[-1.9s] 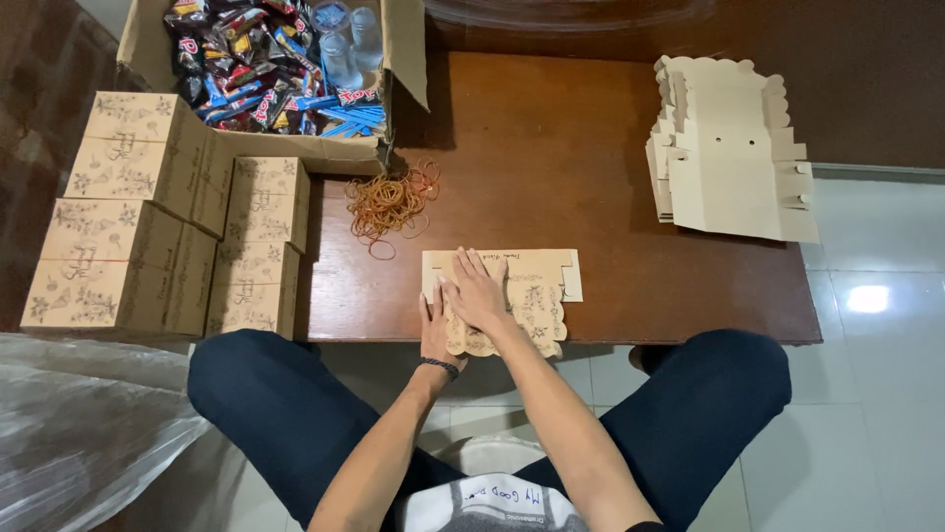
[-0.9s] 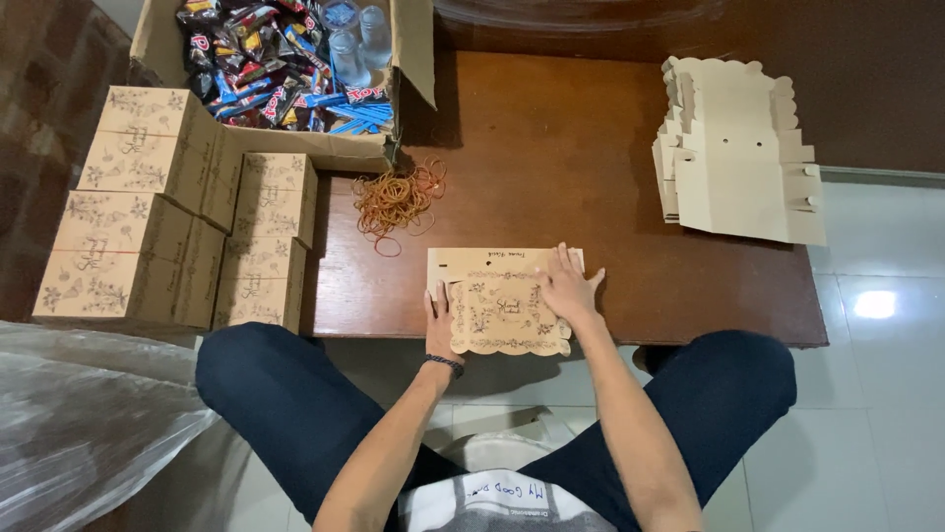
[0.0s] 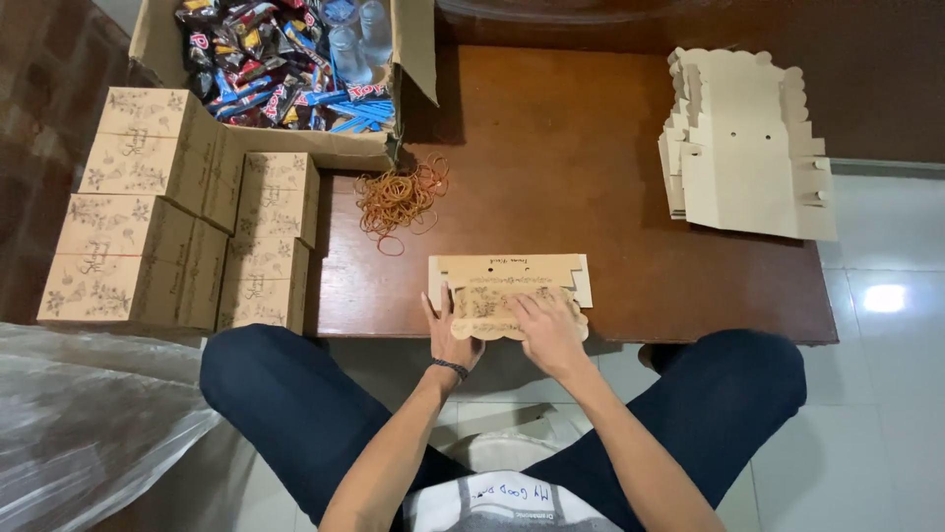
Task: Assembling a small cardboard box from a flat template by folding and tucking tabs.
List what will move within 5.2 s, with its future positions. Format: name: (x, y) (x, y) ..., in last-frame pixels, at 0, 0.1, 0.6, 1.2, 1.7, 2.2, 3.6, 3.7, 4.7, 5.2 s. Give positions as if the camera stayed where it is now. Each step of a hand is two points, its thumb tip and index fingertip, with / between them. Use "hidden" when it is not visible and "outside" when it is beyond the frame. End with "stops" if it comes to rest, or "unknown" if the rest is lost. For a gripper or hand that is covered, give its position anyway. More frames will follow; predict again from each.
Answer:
brown cardboard box template with scalloped lid: (509, 294) (509, 291) (505, 285) (506, 270) stops
left hand: (484, 326)/(478, 287) (484, 323)/(478, 290) (486, 323)/(474, 314) (485, 321)/(474, 315) (485, 322)/(474, 316) (486, 323)/(474, 316) (486, 324)/(482, 307) (486, 325)/(481, 310) (490, 317)/(485, 297) (488, 315)/(484, 295)
right hand: (530, 335)/(509, 303) (538, 325)/(517, 301) (539, 272)/(522, 256) (522, 263)/(506, 249) (514, 285)/(507, 254) (505, 287)/(503, 259) (449, 301)/(466, 249) (448, 302)/(462, 248) (498, 255)/(512, 227) (554, 246)/(573, 232)

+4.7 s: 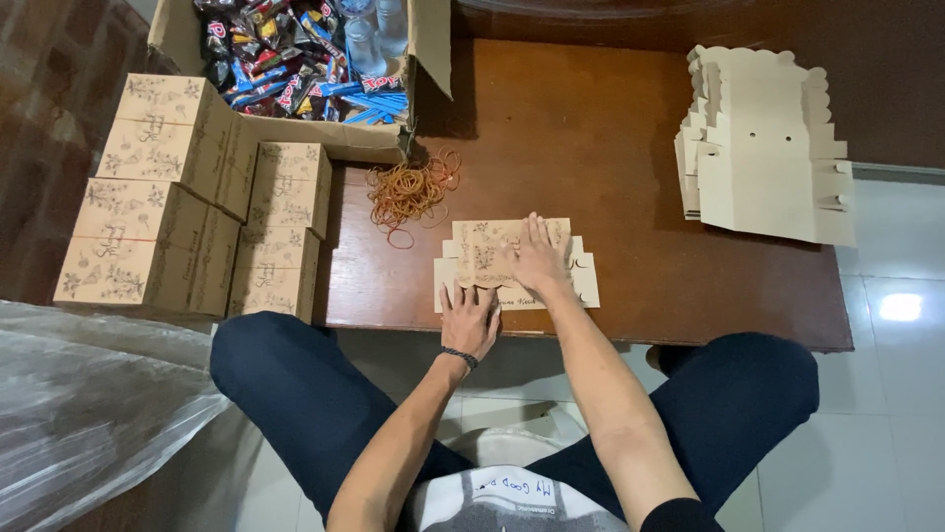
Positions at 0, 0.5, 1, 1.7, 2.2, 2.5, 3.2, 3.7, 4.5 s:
brown cardboard box template with scalloped lid: (514, 266) (513, 266) (514, 266) (514, 266) (515, 248) (514, 245) (508, 249) (501, 257) (514, 247)
left hand: (497, 313)/(493, 292) (495, 310)/(492, 290) (497, 293)/(483, 270) (502, 267)/(481, 267) (503, 266)/(483, 215) (505, 264)/(487, 223) (495, 288)/(495, 276) (491, 300)/(480, 296) (511, 309)/(495, 296)
right hand: (507, 250)/(522, 222) (565, 242)/(584, 229) (565, 308)/(598, 287) (574, 299)/(585, 283) (573, 305)/(572, 308) (573, 305)/(571, 311) (567, 302)/(567, 314) (569, 311)/(568, 316) (557, 299)/(566, 313)

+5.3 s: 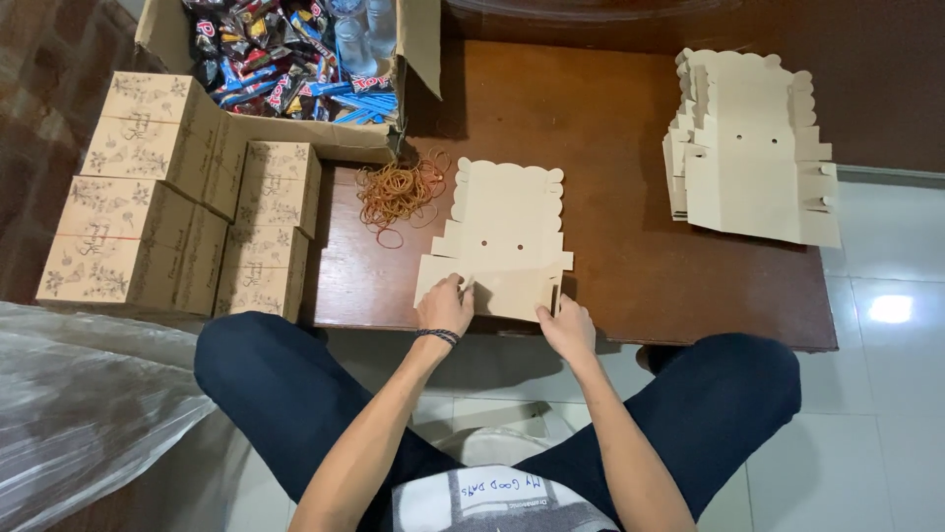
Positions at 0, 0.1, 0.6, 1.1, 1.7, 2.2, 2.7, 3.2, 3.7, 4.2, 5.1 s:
left hand: (469, 292)/(461, 283) (464, 288)/(452, 272) (538, 314)/(525, 295) (537, 316)/(533, 301) (549, 323)/(541, 303) (548, 315)/(544, 305) (550, 316)/(550, 309) (551, 315)/(551, 308) (549, 310)/(548, 304) (547, 311)/(545, 310) (541, 308)/(543, 313)
right hand: (538, 310)/(552, 305) (538, 310)/(551, 306) (545, 290)/(547, 316) (549, 305)/(544, 317) (557, 307)/(551, 322) (556, 303)/(550, 317) (560, 308)/(556, 320) (558, 310)/(553, 315) (557, 308)/(550, 311) stops

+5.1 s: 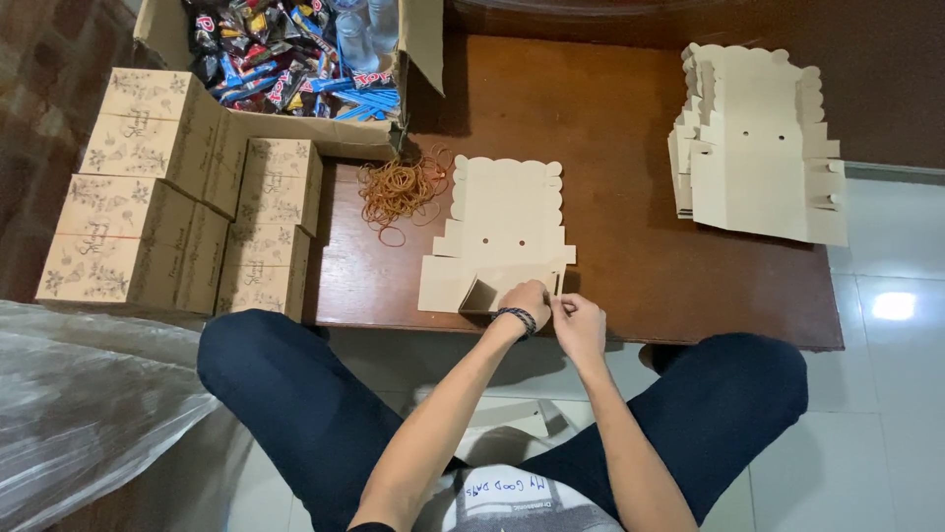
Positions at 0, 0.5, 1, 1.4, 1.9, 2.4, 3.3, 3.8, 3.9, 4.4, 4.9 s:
left hand: (543, 306)/(545, 310) (539, 304)/(544, 294) (437, 306)/(423, 285) (449, 301)/(427, 283) (447, 296)/(423, 279) (446, 291)/(422, 281) (453, 297)/(455, 309) (470, 295)/(470, 305) (471, 295)/(471, 304) (467, 297)/(465, 314) (474, 298)/(471, 318)
right hand: (555, 300)/(551, 302) (561, 306)/(563, 296) (504, 302)/(510, 274) (462, 324)/(461, 294) (465, 327)/(458, 297) (470, 324)/(468, 297) (470, 322)/(474, 307) (474, 315)/(476, 305) stops

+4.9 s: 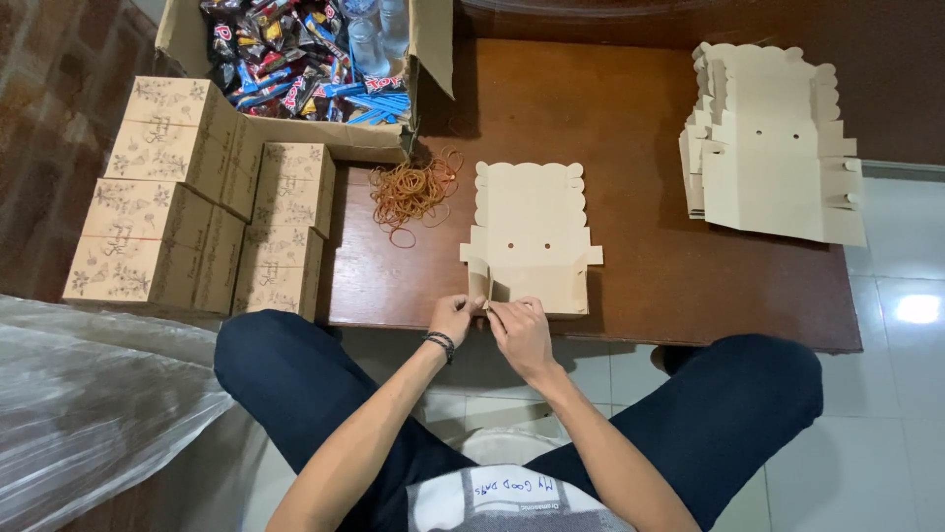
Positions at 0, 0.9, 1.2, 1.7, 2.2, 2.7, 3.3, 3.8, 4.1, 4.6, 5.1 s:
left hand: (483, 299)/(481, 319) (484, 300)/(486, 316) (487, 303)/(490, 310) (483, 305)/(490, 313) (481, 301)/(482, 314) (486, 304)/(492, 311) (485, 303)/(491, 305) (487, 306)/(491, 310) (485, 308)/(491, 310) (484, 306)/(489, 304) (483, 300)/(489, 300)

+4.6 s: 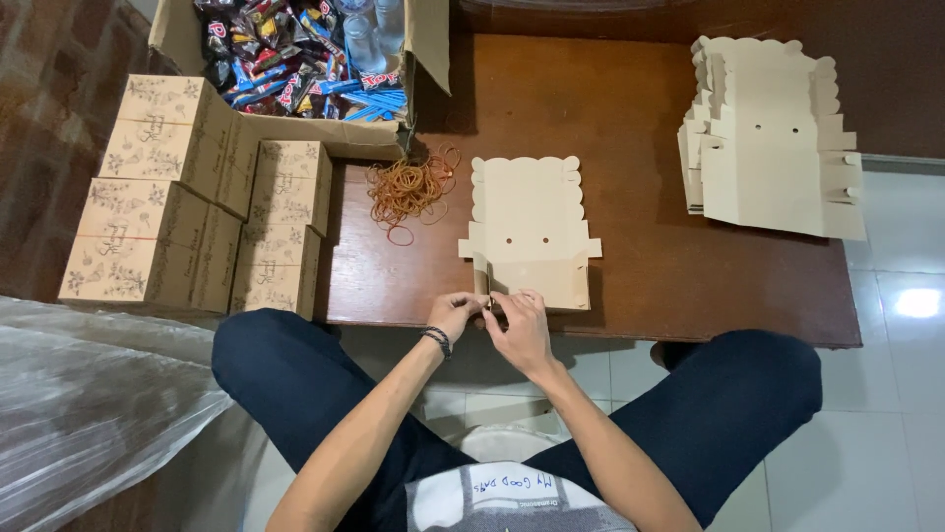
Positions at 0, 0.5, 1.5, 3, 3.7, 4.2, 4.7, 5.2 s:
left hand: (483, 304)/(488, 303) (481, 298)/(488, 298) (490, 289)/(486, 291) (479, 265)/(442, 264) (470, 265)/(461, 246) (473, 234)/(474, 247) (487, 231)/(465, 217) (479, 233)/(474, 234)
right hand: (484, 310)/(489, 296) (484, 312)/(486, 299) (502, 324)/(494, 307) (537, 283)/(599, 263) (552, 294)/(581, 252) (550, 308)/(549, 254) (545, 300)/(546, 255) (548, 296)/(547, 255)

